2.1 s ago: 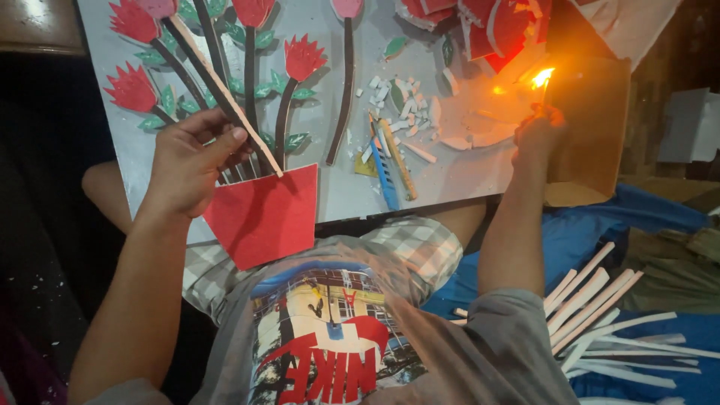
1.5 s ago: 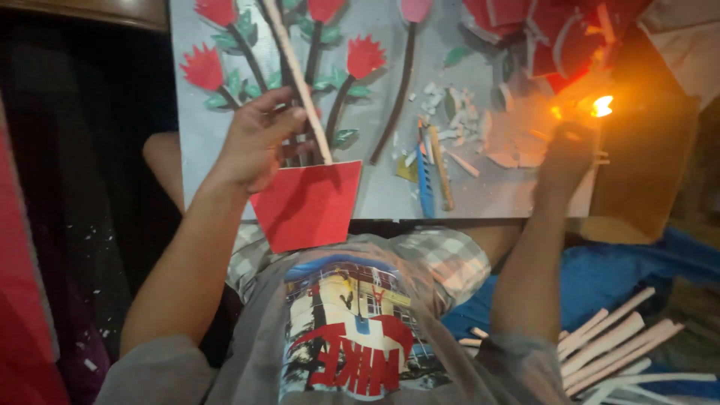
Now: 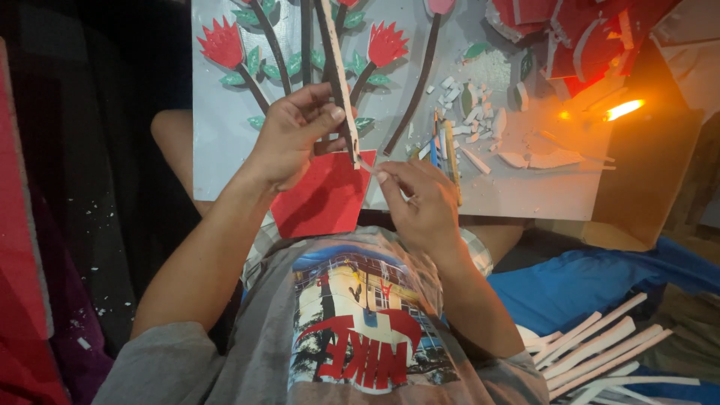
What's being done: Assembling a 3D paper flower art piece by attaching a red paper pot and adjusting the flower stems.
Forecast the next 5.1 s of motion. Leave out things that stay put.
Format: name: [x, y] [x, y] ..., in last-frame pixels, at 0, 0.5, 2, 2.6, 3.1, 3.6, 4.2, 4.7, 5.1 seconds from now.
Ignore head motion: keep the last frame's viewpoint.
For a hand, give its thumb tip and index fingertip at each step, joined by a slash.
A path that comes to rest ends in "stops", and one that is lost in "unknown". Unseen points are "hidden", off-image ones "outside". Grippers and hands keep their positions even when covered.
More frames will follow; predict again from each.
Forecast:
red paper pot with red flowers: [322, 196] [322, 196] [312, 192] [316, 195] [317, 205] [318, 214] [317, 214] [320, 218] [319, 222]
pink paper flower with stem: [334, 62] [317, 57] [341, 50] [317, 64] [327, 70] [337, 80] [339, 86] [351, 96] [353, 106]
glue stick: [369, 168] [396, 179] [527, 161] stops
left hand: [339, 112]/[343, 94] [325, 104]/[325, 79] [282, 158]/[243, 146] [285, 167]/[281, 157] [284, 180]/[281, 150] [290, 191]/[300, 158] [286, 201]/[298, 151] [290, 214]/[305, 158] [288, 216]/[305, 162]
right hand: [381, 173]/[377, 171] [414, 190]/[403, 186] [333, 59]/[346, 46] [311, 82]/[325, 67] [316, 101]/[332, 78] [323, 121]/[339, 91] [339, 131]/[357, 103] [338, 143]/[358, 118] [330, 141]/[352, 122]

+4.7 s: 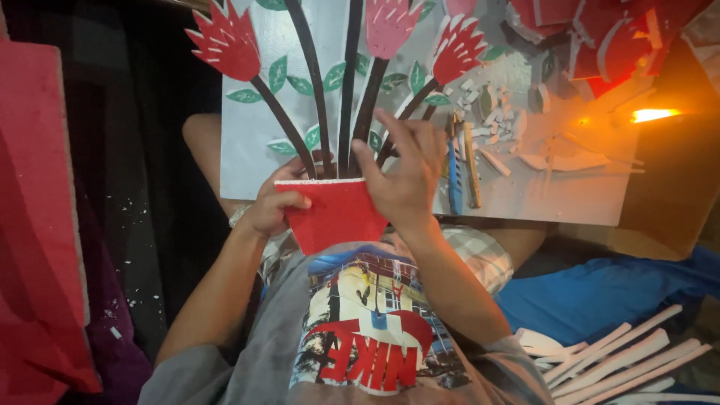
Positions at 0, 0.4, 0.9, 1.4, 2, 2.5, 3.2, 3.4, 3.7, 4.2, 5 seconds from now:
red paper pot with red flowers: [338, 214] [337, 218] [338, 219] [341, 215] [342, 219] [339, 217] [334, 220] [335, 221] [335, 221] [338, 212] [357, 217]
pink paper flower with stem: [370, 96] [371, 104] [373, 106] [370, 101] [374, 111] [376, 104] [374, 109] [376, 112] [375, 113] [364, 95] [369, 72]
left hand: [309, 210]/[324, 156] [307, 211]/[325, 160] [307, 211]/[325, 163] [303, 213]/[322, 164] [303, 216]/[330, 170] [305, 214]/[333, 170] [298, 213]/[329, 168] [299, 213]/[329, 167] [299, 213]/[329, 168] [298, 209]/[324, 160] [320, 209]/[338, 151]
right hand: [357, 140]/[376, 116] [349, 138]/[370, 119] [351, 143]/[372, 126] [381, 184]/[379, 162] [369, 194]/[377, 191] [388, 162]/[407, 129] [355, 156]/[371, 136] [356, 159]/[373, 139] [356, 160]/[371, 141] [402, 158]/[414, 136] [390, 206]/[376, 171]

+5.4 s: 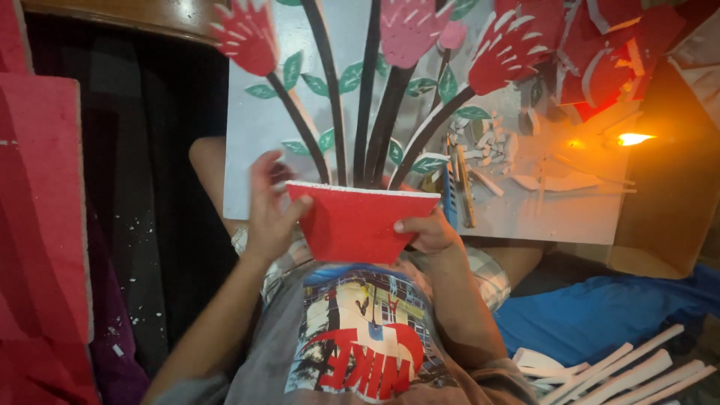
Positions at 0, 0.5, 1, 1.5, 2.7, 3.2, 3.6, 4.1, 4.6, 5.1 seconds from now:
red paper pot with red flowers: [358, 223] [365, 231] [365, 234] [364, 236] [362, 243] [362, 241] [363, 226] [353, 221] [349, 222] [346, 234]
pink paper flower with stem: [390, 99] [379, 108] [374, 120] [370, 122] [363, 133] [358, 132] [394, 90] [384, 94] [396, 107] [387, 124]
left hand: [311, 203]/[282, 162] [362, 181]/[360, 147] [358, 190]/[358, 148] [358, 193]/[352, 146] [351, 209]/[342, 152] [350, 212]/[341, 155] [256, 200]/[212, 174] [323, 211]/[350, 179] [345, 217]/[348, 193] [335, 227]/[343, 191]
right hand: [388, 232]/[384, 194] [385, 242]/[377, 188] [384, 245]/[373, 197] [386, 248]/[377, 208] [381, 251]/[368, 214] [389, 249]/[365, 199] [400, 229]/[390, 184] [385, 223]/[380, 180] [376, 157]/[395, 138] [365, 157]/[385, 147]

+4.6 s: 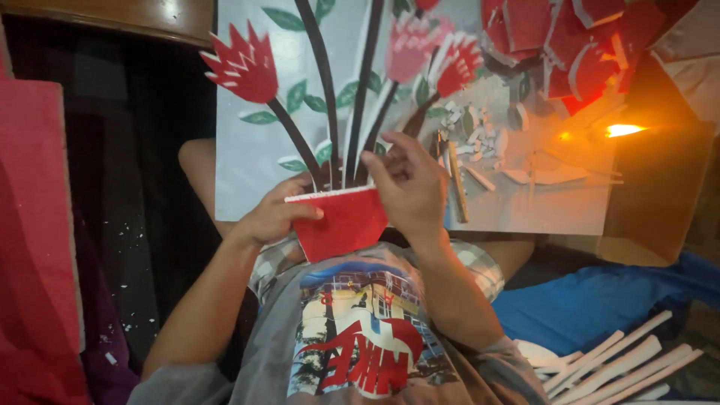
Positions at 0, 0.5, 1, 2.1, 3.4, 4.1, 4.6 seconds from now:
red paper pot with red flowers: [340, 223] [337, 235] [337, 235] [354, 236] [350, 238] [358, 240] [352, 236]
pink paper flower with stem: [384, 107] [375, 124] [376, 124] [387, 112] [377, 122] [397, 119] [395, 110]
glue stick: [531, 174] [531, 174] [531, 174] [528, 189] [629, 152] [631, 151] [505, 194]
left hand: [336, 218]/[338, 194] [326, 228]/[333, 192] [320, 225]/[336, 188] [320, 227]/[331, 182] [295, 234]/[342, 208] [312, 229]/[332, 234] [316, 231]/[350, 209]
right hand: [365, 157]/[384, 138] [354, 158]/[373, 147] [355, 159]/[376, 145] [522, 189]/[537, 188] [641, 165]/[625, 173] [626, 175]/[625, 171] [510, 193]/[510, 219]

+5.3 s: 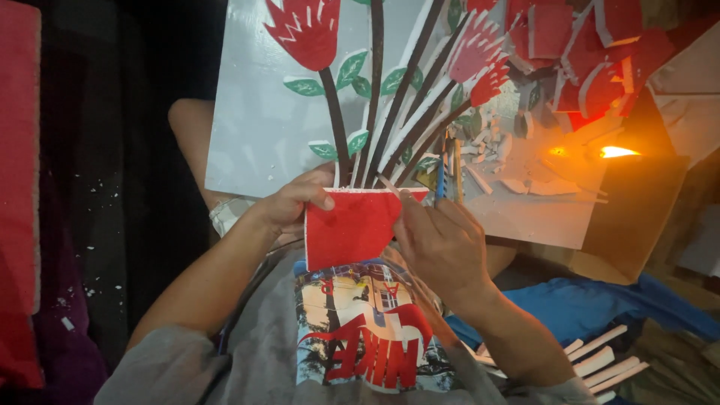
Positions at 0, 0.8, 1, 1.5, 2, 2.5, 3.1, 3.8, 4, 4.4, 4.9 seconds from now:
red paper pot with red flowers: [353, 226] [352, 227] [353, 223] [357, 225] [355, 226] [356, 224] [351, 225] [349, 188] [347, 186] [346, 180] [352, 174]
pink paper flower with stem: [428, 116] [440, 120] [435, 116] [425, 104] [419, 104] [399, 96] [401, 94] [379, 75] [377, 72] [381, 70] [391, 64]
pink paper flower with stem: [455, 87] [455, 87] [455, 87] [455, 87] [455, 87] [455, 87] [455, 87] [455, 87] [455, 87] [455, 80] [474, 74]
glue stick: [389, 187] [401, 201] [430, 199] [401, 163] [427, 157] [492, 174] [448, 165] [407, 161] [429, 145] [441, 123] [448, 113]
left hand: [343, 203]/[347, 206] [337, 208]/[358, 193] [335, 205]/[362, 188] [321, 198]/[357, 180] [316, 196]/[359, 178] [310, 198]/[356, 165] [307, 199]/[355, 162] [315, 155]/[333, 133] [321, 150]/[332, 130] [331, 149]/[319, 116] [341, 143]/[320, 106]
right hand: [401, 212]/[402, 200] [419, 212]/[430, 228] [447, 206]/[432, 215] [389, 172]/[399, 162] [400, 176]/[426, 159] [502, 198]/[493, 192] [395, 180]/[417, 189] [382, 172]/[402, 183] [412, 154]/[424, 167] [432, 143]/[439, 139] [439, 135]/[448, 134]

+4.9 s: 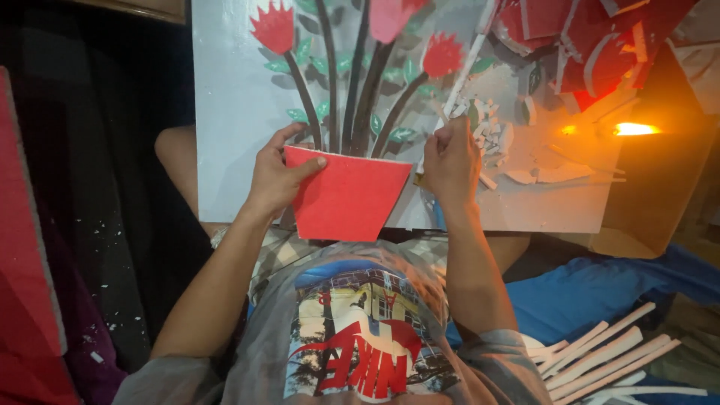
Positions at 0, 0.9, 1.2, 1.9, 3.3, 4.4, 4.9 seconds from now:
pink paper flower with stem: [372, 74] [356, 71] [358, 74] [360, 72] [382, 73] [365, 68] [369, 65]
glue stick: [441, 116] [360, 72] [359, 71] [408, 138] [381, 89] [413, 146] [407, 160]
left hand: [329, 165]/[304, 127] [354, 160]/[330, 137] [350, 156]/[326, 135] [315, 162]/[281, 131] [321, 166]/[327, 151] [325, 164]/[333, 150] [324, 167]/[324, 145]
right hand: [434, 140]/[442, 138] [343, 107]/[370, 104] [347, 104]/[368, 104] [388, 167]/[407, 168] [363, 119]/[386, 121] [392, 158]/[406, 169] [385, 158]/[401, 168]

